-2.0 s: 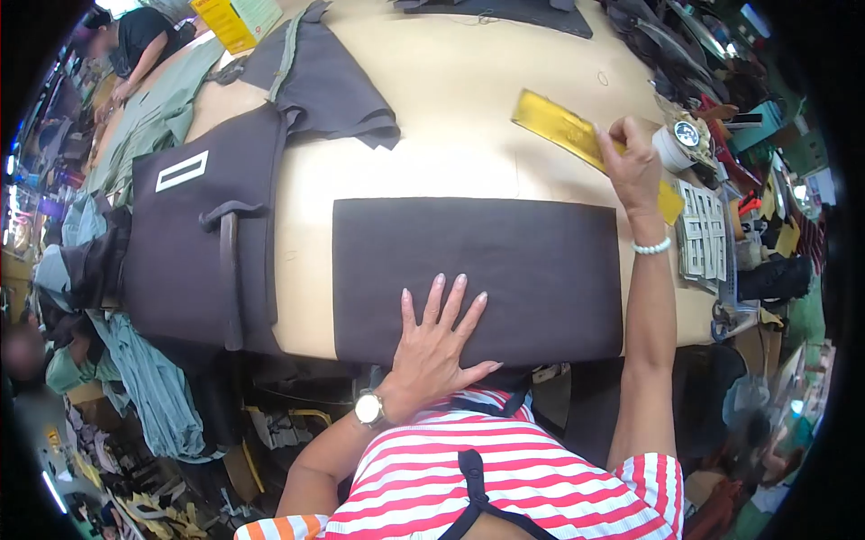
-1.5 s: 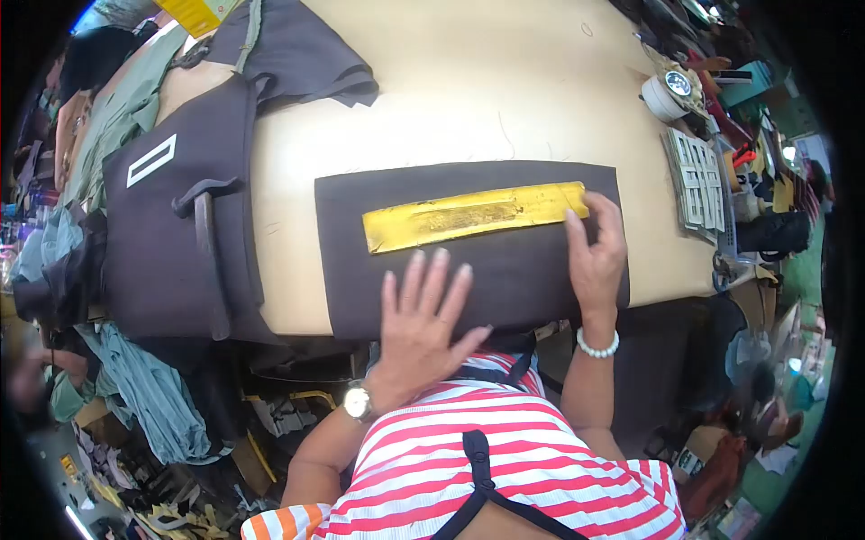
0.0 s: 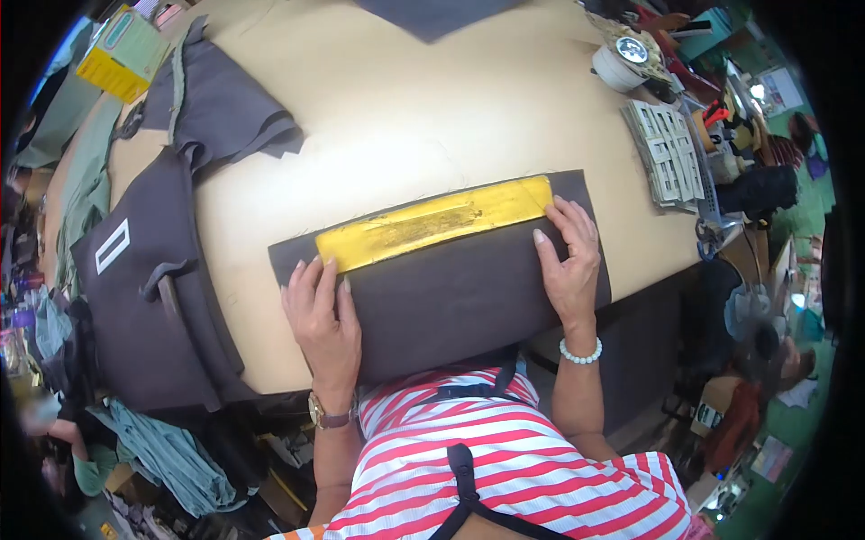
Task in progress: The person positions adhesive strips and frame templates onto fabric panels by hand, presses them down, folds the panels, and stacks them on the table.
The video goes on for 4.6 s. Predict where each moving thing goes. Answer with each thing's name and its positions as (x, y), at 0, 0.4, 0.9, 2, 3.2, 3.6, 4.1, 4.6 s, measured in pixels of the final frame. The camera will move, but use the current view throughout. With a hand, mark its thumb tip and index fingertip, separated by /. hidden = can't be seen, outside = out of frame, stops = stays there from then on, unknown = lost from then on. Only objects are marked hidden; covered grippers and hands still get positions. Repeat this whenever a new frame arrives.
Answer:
white rectangular frame: hidden hidden hidden hidden hidden (657, 149) (640, 190) (454, 265)
left hand: (340, 288)/(331, 260) (339, 286)/(330, 259) (339, 285)/(331, 258) (339, 287)/(334, 260) (354, 291)/(371, 240) (361, 288)/(371, 238) (365, 266)/(374, 245) (355, 247)/(362, 235)

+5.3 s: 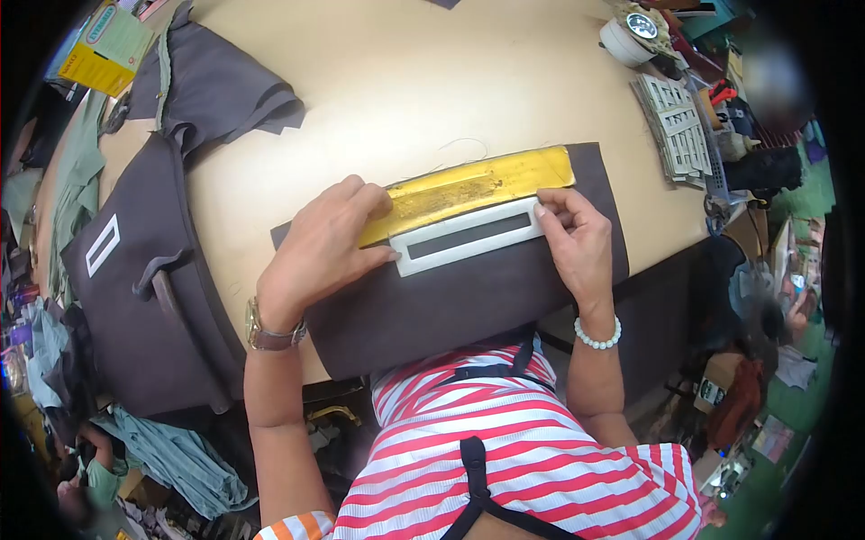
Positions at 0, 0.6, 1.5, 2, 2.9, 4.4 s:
yellow guide strip: (459, 190) (459, 190) (459, 190) (459, 190) (450, 185) (464, 47)
dark fabric panel: (459, 270) (459, 270) (459, 270) (459, 270) (459, 270) (165, 370)
white rectangular frame: (468, 236) (464, 234) (463, 230) (462, 227) (462, 227) (77, 311)
left hand: (386, 254)/(378, 210) (387, 254)/(379, 210) (368, 293)/(408, 264) (368, 294)/(410, 266) (366, 320)/(363, 293) (55, 371)/(41, 351)
right hand: (539, 211)/(542, 196) (540, 214)/(548, 191) (456, 282)/(486, 214) (414, 313)/(434, 266) (482, 214)/(480, 192) (149, 255)/(128, 218)

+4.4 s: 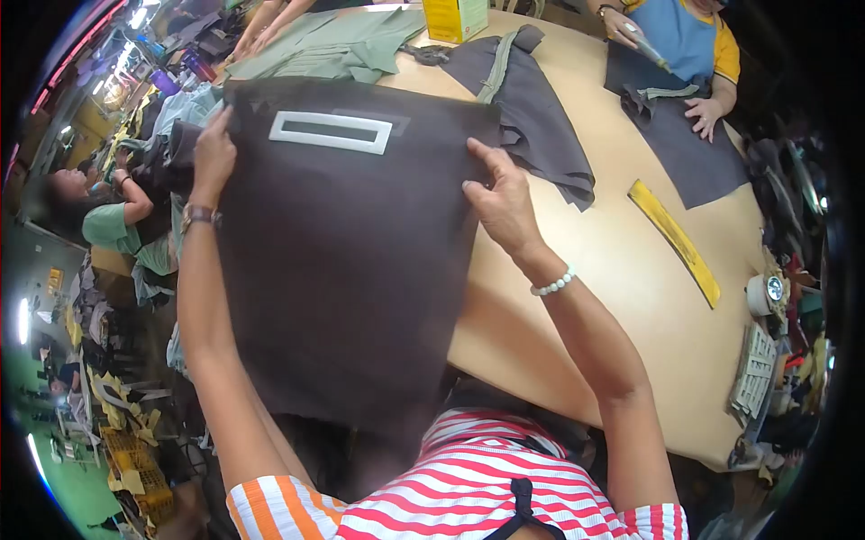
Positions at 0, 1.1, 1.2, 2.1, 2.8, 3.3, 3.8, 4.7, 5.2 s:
dark fabric panel: (345, 250) (387, 200) stops
dark fabric panel: (677, 494) (677, 494) (677, 494) (677, 494) (677, 494) (677, 494) (663, 524) (736, 408) (674, 362)
white rectangular frame: (331, 131) (376, 120) stops
dark metal hammer: hidden hidden (465, 201) (443, 188) (410, 224) stops
left hand: (220, 131)/(228, 105) (394, 123)/(377, 104) (392, 124)/(376, 105) (395, 124)/(374, 106) (436, 132)/(423, 103) (502, 169)/(504, 117) (576, 293)/(591, 249) (675, 383)/(672, 361) (619, 308)/(647, 319)
right hand: (470, 184)/(469, 145) (477, 194)/(487, 152) (463, 213)/(472, 155) (470, 201)/(467, 160) (492, 365)/(506, 322) (669, 464)/(686, 475) (669, 477)/(667, 477) (746, 301)/(728, 301) (697, 323)/(710, 288)

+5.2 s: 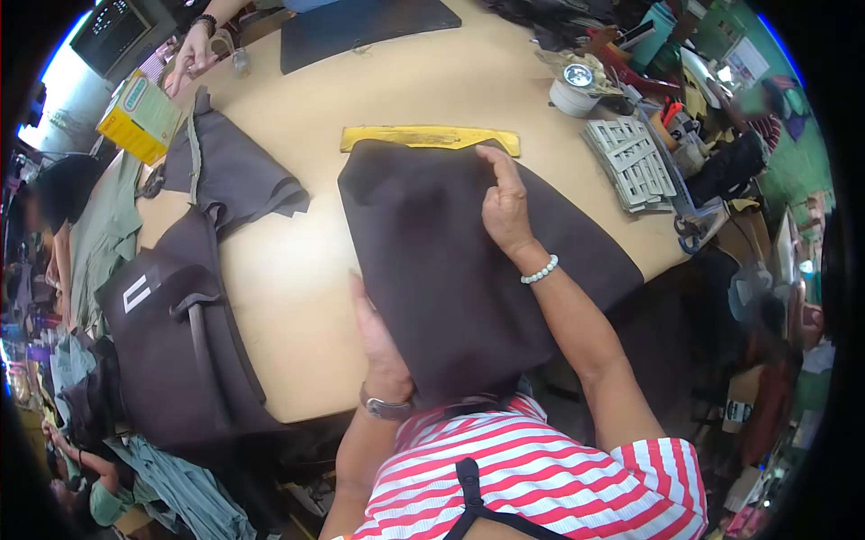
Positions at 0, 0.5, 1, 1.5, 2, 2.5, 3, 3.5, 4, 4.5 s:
yellow guide strip: (430, 136) (430, 136) (430, 136) (430, 136) (430, 136) (426, 138) (402, 163) (436, 271) (427, 256) (423, 251)
dark fabric panel: (466, 270) (450, 266) (427, 271) (425, 289) (434, 295) (431, 310) (442, 316) stops
left hand: (368, 275)/(410, 254) (349, 313)/(335, 285) (342, 352)/(315, 318) (321, 358)/(301, 330) (481, 367)/(448, 295) (489, 371)/(455, 306) (497, 364)/(474, 302) (460, 354)/(425, 299) (367, 322)/(341, 294) (366, 322)/(344, 294)
right hand: (500, 190)/(479, 149) (519, 179)/(528, 154) (576, 267)/(593, 236) (549, 244)/(562, 210) (558, 238)/(574, 209) (416, 141)/(428, 122) (397, 149)/(409, 146) (520, 251)/(530, 227) (527, 242)/(529, 221) (519, 244)/(519, 228)

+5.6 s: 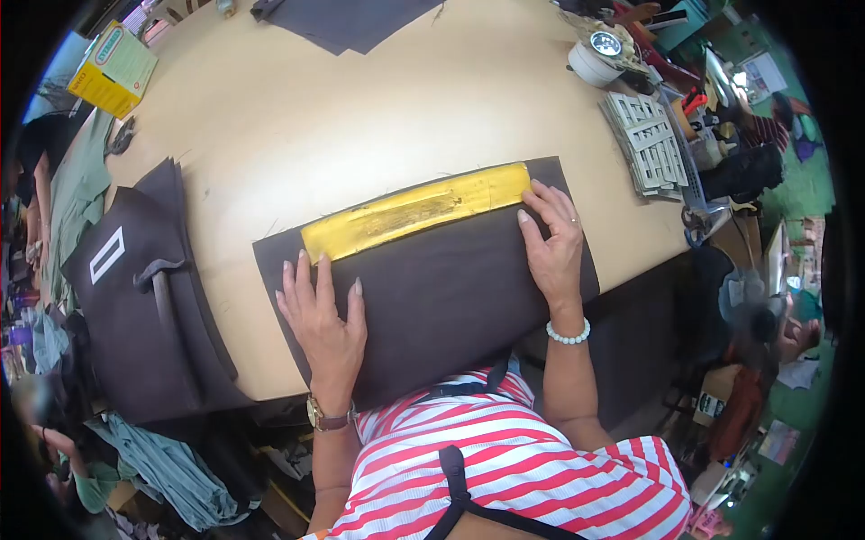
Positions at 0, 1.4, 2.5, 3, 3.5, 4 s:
white rectangular frame: hidden hidden hidden (645, 125) (689, 109) (434, 250)
left hand: (351, 289)/(322, 256) (351, 289)/(322, 254) (361, 266)/(352, 230) (358, 264)/(351, 230) (357, 264)/(352, 234) (329, 243)/(338, 229)
right hand: (524, 214)/(526, 195) (523, 214)/(525, 194) (622, 136)/(635, 132) (632, 132)/(636, 135) (709, 160)/(717, 151) (495, 227)/(500, 193)

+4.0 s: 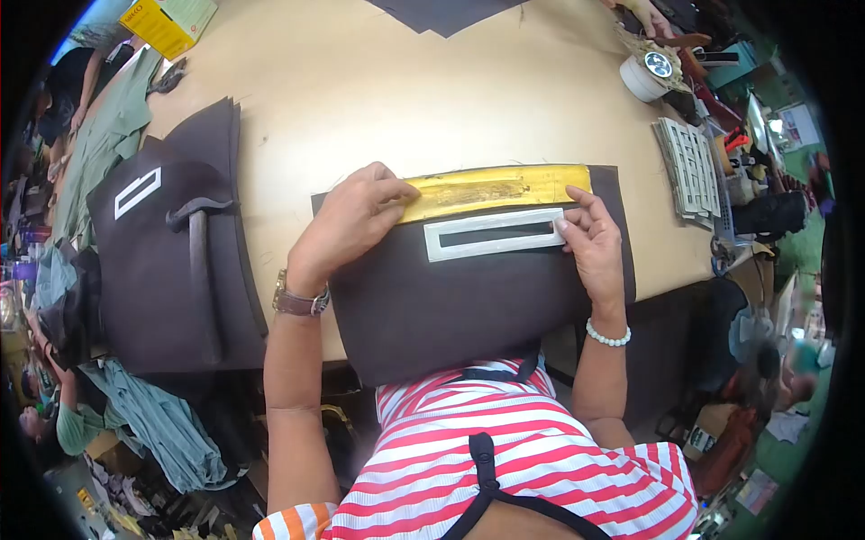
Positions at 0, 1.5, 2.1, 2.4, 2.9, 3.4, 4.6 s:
left hand: (400, 207)/(410, 195) (419, 233)/(415, 194) (412, 231)/(413, 182) (379, 214)/(392, 169) (421, 238)/(408, 162) (421, 241)/(410, 166) (421, 238)/(412, 168)
right hand: (559, 220)/(565, 190) (559, 221)/(577, 193) (558, 219)/(579, 193) (557, 220)/(577, 193) (559, 218)/(579, 192) (570, 209)/(576, 194) (542, 225)/(566, 205)

